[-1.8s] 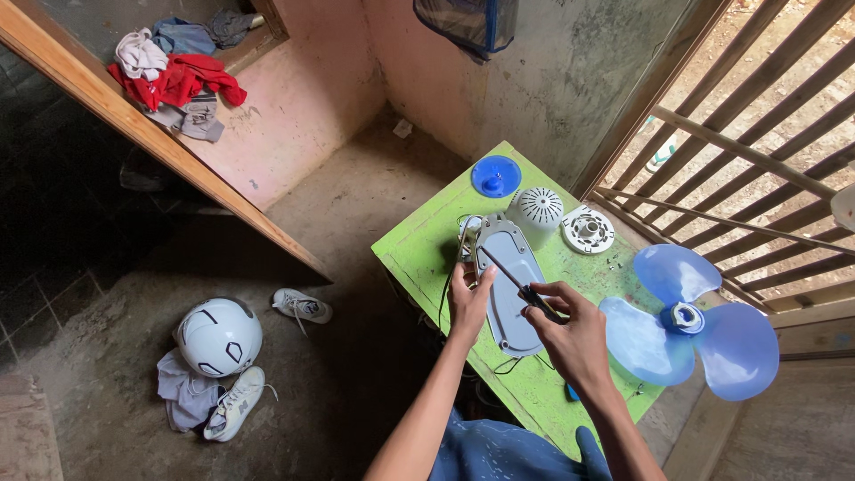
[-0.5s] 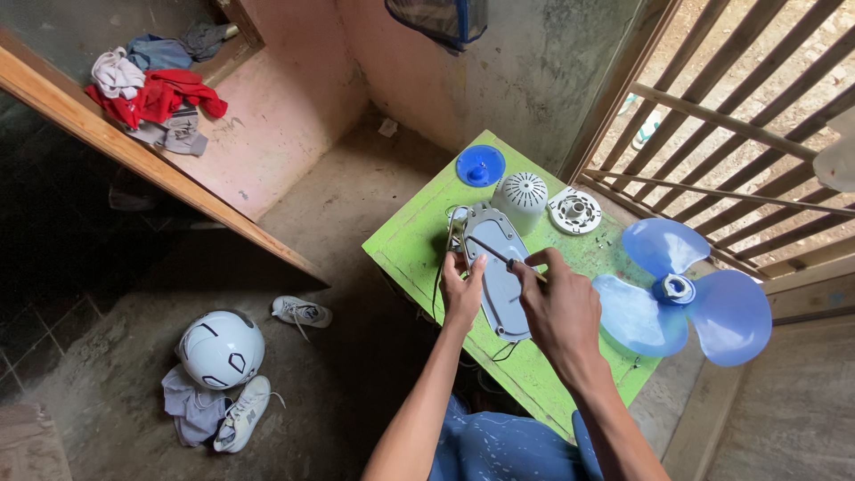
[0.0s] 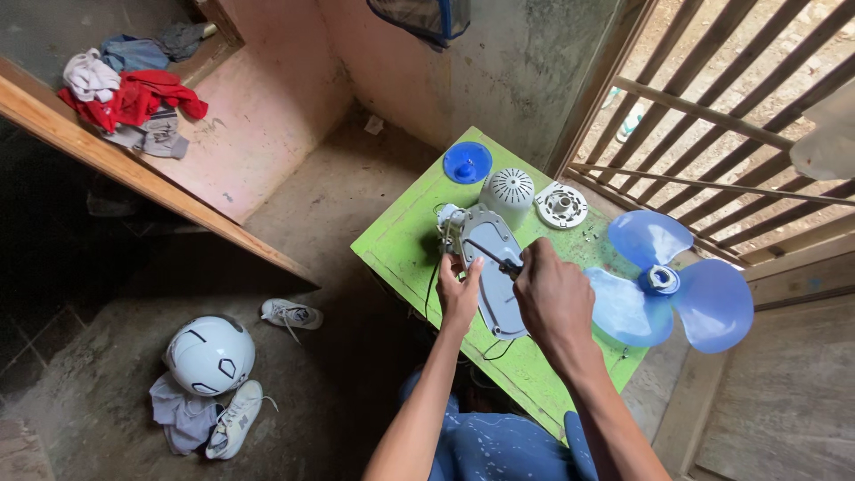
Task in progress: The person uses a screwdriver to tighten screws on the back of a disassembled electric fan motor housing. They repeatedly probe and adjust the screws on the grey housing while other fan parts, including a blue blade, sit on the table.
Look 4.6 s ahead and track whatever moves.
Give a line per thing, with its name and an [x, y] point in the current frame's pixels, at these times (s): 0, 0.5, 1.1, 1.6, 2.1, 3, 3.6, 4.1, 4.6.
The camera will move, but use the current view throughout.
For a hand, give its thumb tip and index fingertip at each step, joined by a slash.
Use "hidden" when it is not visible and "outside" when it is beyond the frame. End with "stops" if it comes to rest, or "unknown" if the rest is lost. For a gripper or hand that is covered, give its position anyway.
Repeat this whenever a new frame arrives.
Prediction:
black-handled screwdriver: [506, 266] [493, 265] [503, 287] [475, 291] [473, 289] [475, 291] [477, 289] [476, 282] [476, 282]
left hand: [480, 260]/[467, 259] [488, 269]/[478, 261] [468, 262]/[455, 249] [466, 265]/[461, 256] [470, 267]/[463, 255] [469, 265]/[458, 250] [468, 263]/[452, 248] stops
right hand: [520, 262]/[532, 266] [506, 256]/[524, 260] [523, 312]/[526, 303] [489, 315]/[496, 306] [489, 312]/[494, 304] [492, 312]/[496, 308] [496, 309]/[500, 307] [494, 304]/[500, 305] [493, 302]/[500, 303]

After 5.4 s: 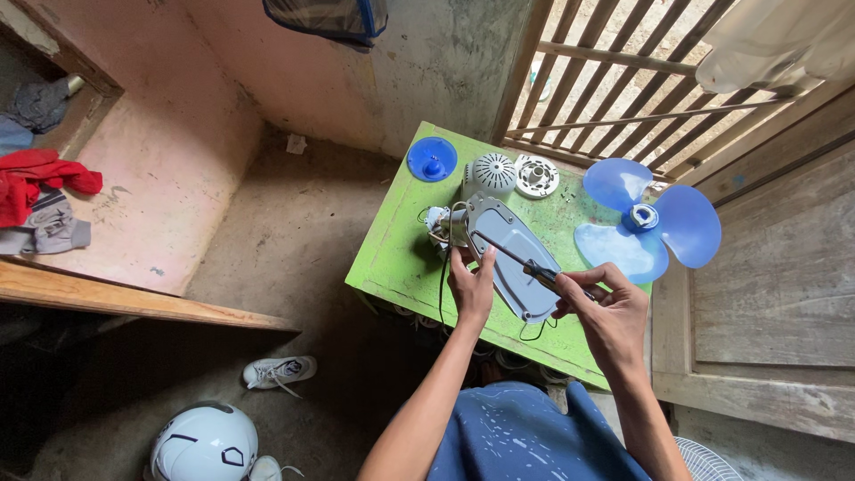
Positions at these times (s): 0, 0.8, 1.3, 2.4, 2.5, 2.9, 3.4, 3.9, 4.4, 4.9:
black-handled screwdriver: [532, 269] [517, 221] [513, 192] [522, 205] [510, 210] [516, 202] [495, 202] [510, 191] [519, 184] [512, 186]
left hand: [493, 247]/[470, 239] [480, 240]/[465, 242] [474, 233]/[457, 225] [475, 250]/[467, 253] [477, 249]/[473, 261] [505, 266]/[478, 261] [509, 249]/[476, 249] [510, 251]/[478, 252] [511, 253]/[484, 253] [510, 246]/[483, 251]
right hand: [563, 282]/[566, 280] [529, 232]/[524, 205] [495, 185]/[508, 182] [530, 197]/[508, 174] [514, 211]/[501, 189] [517, 195]/[504, 175] [481, 208]/[490, 184] [514, 187]/[487, 163] [503, 179]/[514, 153] [516, 185]/[520, 168]

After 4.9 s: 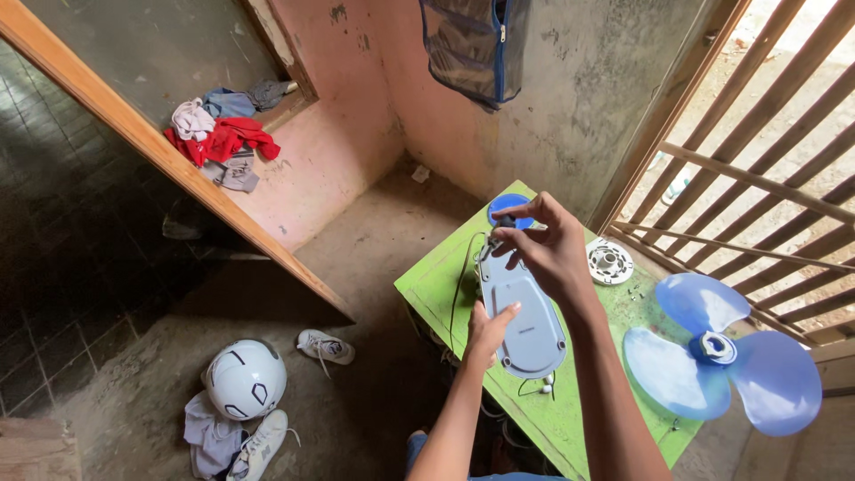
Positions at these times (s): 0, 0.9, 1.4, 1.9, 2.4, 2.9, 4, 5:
right hand: [502, 231]/[512, 220] [485, 227]/[493, 210] [498, 231]/[517, 224] [498, 230]/[490, 207] [486, 230]/[510, 208] [479, 229]/[499, 219] [513, 223]/[543, 222] [481, 236]/[480, 219]

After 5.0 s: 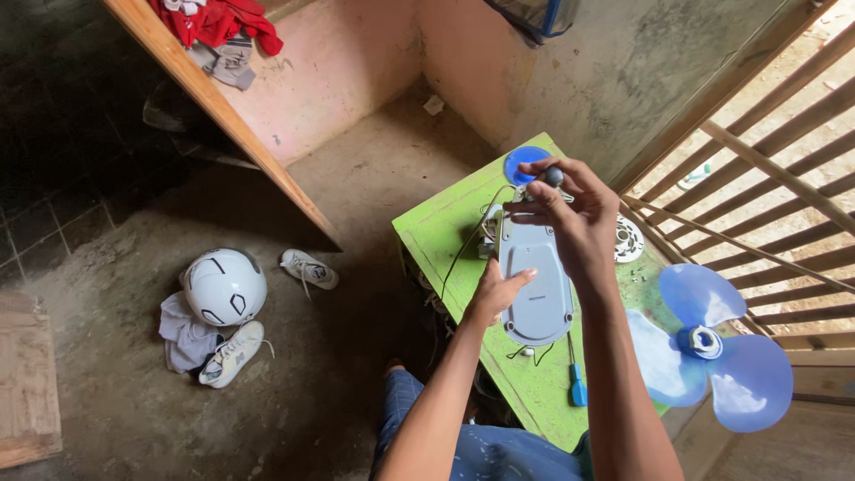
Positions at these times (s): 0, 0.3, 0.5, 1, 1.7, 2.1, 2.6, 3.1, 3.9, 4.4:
grey fan housing with motor: [533, 277] [532, 277] [533, 276] [535, 269] [534, 275] [534, 266] [539, 265] [540, 267] [522, 263] [521, 272]
black-handled screwdriver: [537, 188] [541, 186] [535, 189] [530, 204] [526, 209] [534, 208] [535, 201] [529, 206] [645, 265] [675, 441]
left hand: [534, 269]/[514, 251] [534, 271]/[508, 255] [534, 272]/[509, 264] [538, 263]/[517, 260] [535, 266]/[513, 259] [537, 263]/[516, 256] [539, 264]/[515, 255] [540, 264]/[515, 256] [523, 267]/[507, 259] [526, 276]/[505, 272]
right hand: [532, 186]/[534, 165] [535, 178]/[540, 158] [530, 176]/[540, 164] [537, 201]/[539, 186] [538, 204]/[558, 209] [544, 204]/[563, 207] [559, 208]/[551, 193] [544, 189]/[555, 188] [674, 282]/[639, 292] [652, 435]/[655, 454]

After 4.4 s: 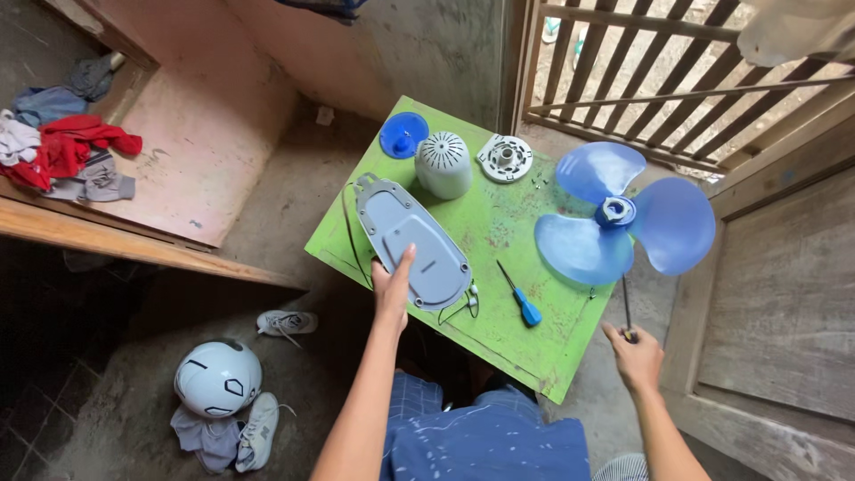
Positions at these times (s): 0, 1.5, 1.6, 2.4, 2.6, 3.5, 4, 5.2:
grey fan housing with motor: [410, 246] [422, 246] [419, 246] [406, 248] [403, 248] [401, 249] [409, 249] [391, 250]
black-handled screwdriver: [628, 325] [473, 242] [441, 228] [405, 183] [405, 183] [380, 206] [367, 209] [348, 217]
left hand: [411, 249]/[400, 252] [412, 244]/[399, 245] [415, 245]/[407, 244] [372, 235]/[392, 229] [363, 236]/[388, 228] [371, 243]/[385, 232] [391, 246]/[388, 229] [382, 240]/[387, 226]
right hand: [606, 329]/[617, 344] [459, 259]/[461, 259] [422, 241]/[425, 241] [391, 198]/[395, 198] [388, 199]/[393, 199] [374, 227]/[376, 223] [371, 226]/[367, 223] [352, 229]/[353, 215]

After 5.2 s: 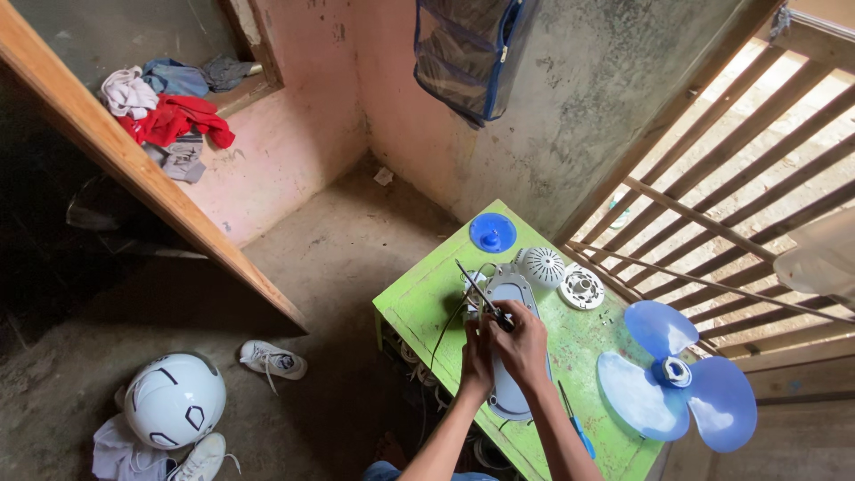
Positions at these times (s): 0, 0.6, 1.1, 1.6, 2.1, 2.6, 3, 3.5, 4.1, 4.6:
black-handled screwdriver: [490, 305] [488, 303] [502, 306] [491, 305] [474, 307] [483, 304] [478, 316] [479, 299] [473, 313] [526, 291]
right hand: [492, 318]/[496, 305] [490, 318]/[496, 308] [489, 320]/[503, 301] [489, 320]/[497, 309] [486, 327]/[488, 314] [488, 316]/[505, 328] [494, 319]/[495, 306] [488, 310]/[504, 314] [491, 318]/[493, 308] [521, 313]/[518, 302]

